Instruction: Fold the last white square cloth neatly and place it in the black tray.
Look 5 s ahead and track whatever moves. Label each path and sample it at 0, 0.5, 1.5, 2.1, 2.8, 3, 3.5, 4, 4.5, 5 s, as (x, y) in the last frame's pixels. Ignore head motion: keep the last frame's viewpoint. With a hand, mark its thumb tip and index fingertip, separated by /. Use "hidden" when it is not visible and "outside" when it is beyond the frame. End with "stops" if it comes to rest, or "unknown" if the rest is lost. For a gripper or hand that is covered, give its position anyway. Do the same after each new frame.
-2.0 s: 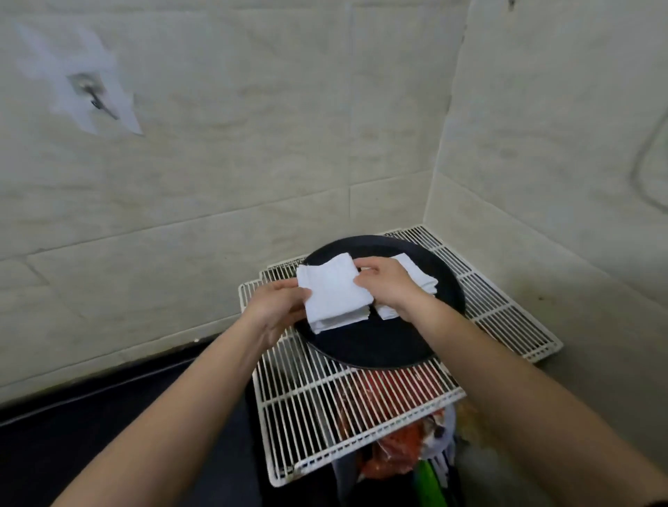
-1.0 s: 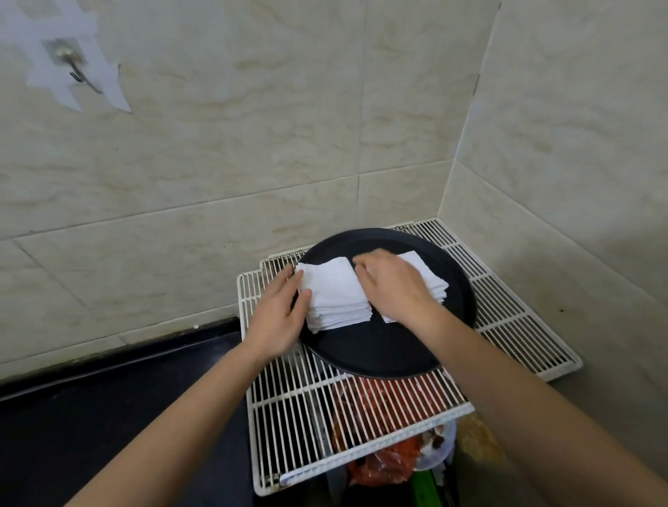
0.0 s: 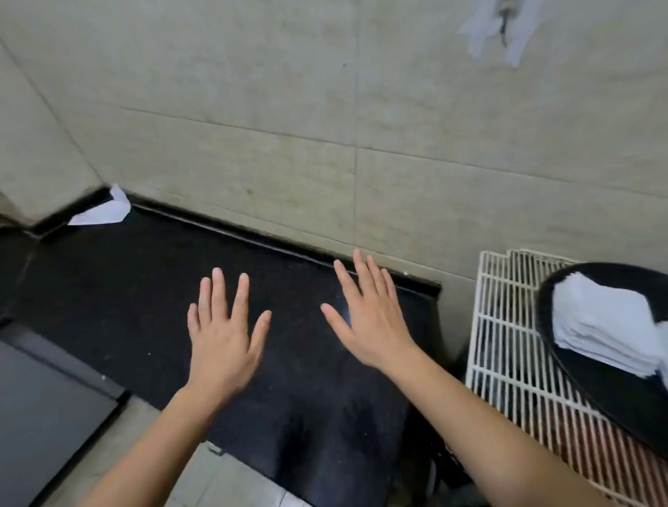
white square cloth: (107, 210) (107, 210) (107, 210) (107, 210) (71, 233) (46, 239) (39, 220) (49, 289) (56, 286) (77, 284)
left hand: (265, 315)/(242, 280) outside outside (44, 229)/(57, 214) (21, 240)/(20, 238) outside/(1, 226) outside outside (10, 283)/(13, 280) (34, 268)/(38, 269)
right hand: (327, 303)/(341, 258) (41, 307)/(60, 264) (8, 211)/(22, 190) (94, 225)/(94, 208) (68, 225)/(75, 228) (47, 212)/(51, 214) (46, 208)/(52, 206) (60, 304)/(69, 305) (76, 273)/(77, 273) (98, 258)/(104, 257)

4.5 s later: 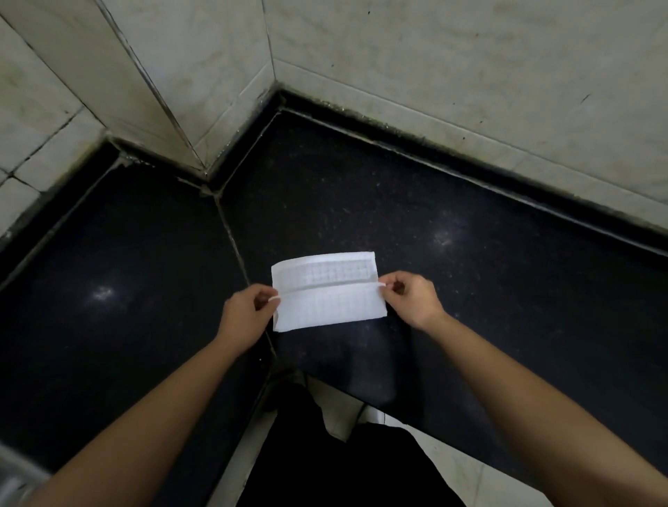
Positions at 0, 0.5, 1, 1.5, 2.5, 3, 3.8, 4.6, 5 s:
white square cloth: (328, 297) (329, 281) (319, 282) (318, 292) (353, 256) (357, 255) (348, 292) (351, 280) (346, 283)
left hand: (277, 301)/(277, 295) (274, 262)/(275, 259) (299, 281)/(289, 256) (300, 291)/(289, 264) (349, 217)/(355, 184) (328, 290)/(332, 288) (326, 304)/(328, 299) (331, 262)/(327, 240) (335, 286)/(334, 256)
right hand: (382, 289)/(379, 285) (374, 247)/(372, 242) (318, 280)/(327, 252) (327, 290)/(338, 259) (370, 225)/(377, 221) (373, 292)/(369, 287) (375, 303)/(376, 302) (379, 267)/(387, 245) (354, 288)/(366, 256)

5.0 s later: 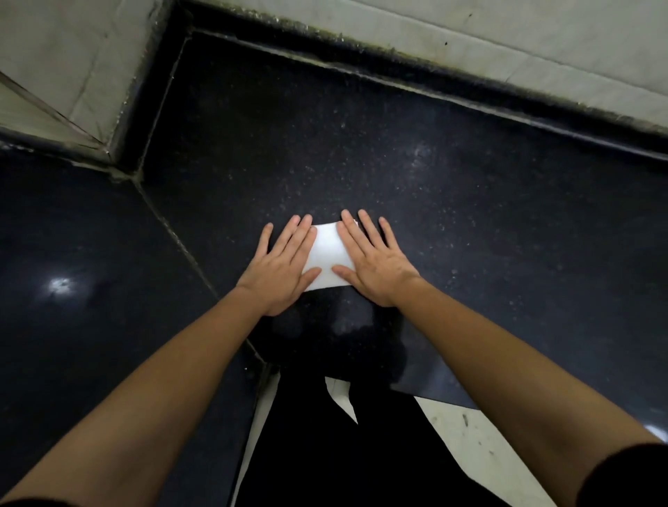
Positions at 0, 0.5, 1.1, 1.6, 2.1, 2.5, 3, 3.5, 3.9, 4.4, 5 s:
white square cloth: (327, 256) (330, 277) (332, 293) (377, 311) (586, 473) outside outside outside outside outside outside
left hand: (315, 269)/(306, 230) (306, 263)/(289, 244) (326, 286)/(330, 238) (381, 294)/(379, 282) (559, 463)/(571, 425) outside outside outside outside outside outside
right hand: (338, 267)/(345, 223) (358, 272)/(372, 254) (357, 294)/(361, 289) (402, 320)/(401, 301) (622, 506)/(638, 450) outside outside outside outside outside outside

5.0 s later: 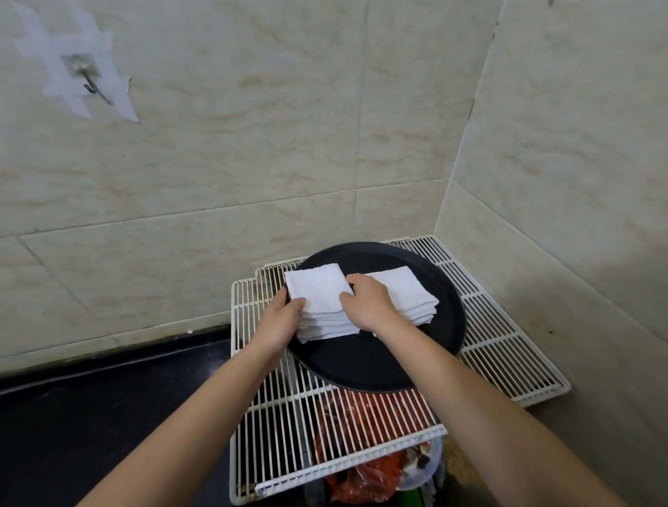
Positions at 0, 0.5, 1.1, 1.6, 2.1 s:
stack of folded white cloths: (403, 296) (403, 296) (389, 300) stops
left hand: (301, 299)/(307, 289) (306, 313)/(317, 297) (311, 307)/(318, 287) stops
right hand: (348, 293)/(342, 290) (349, 316)/(351, 301) (412, 300)/(423, 281) (384, 318)/(403, 279) (392, 327)/(382, 298)

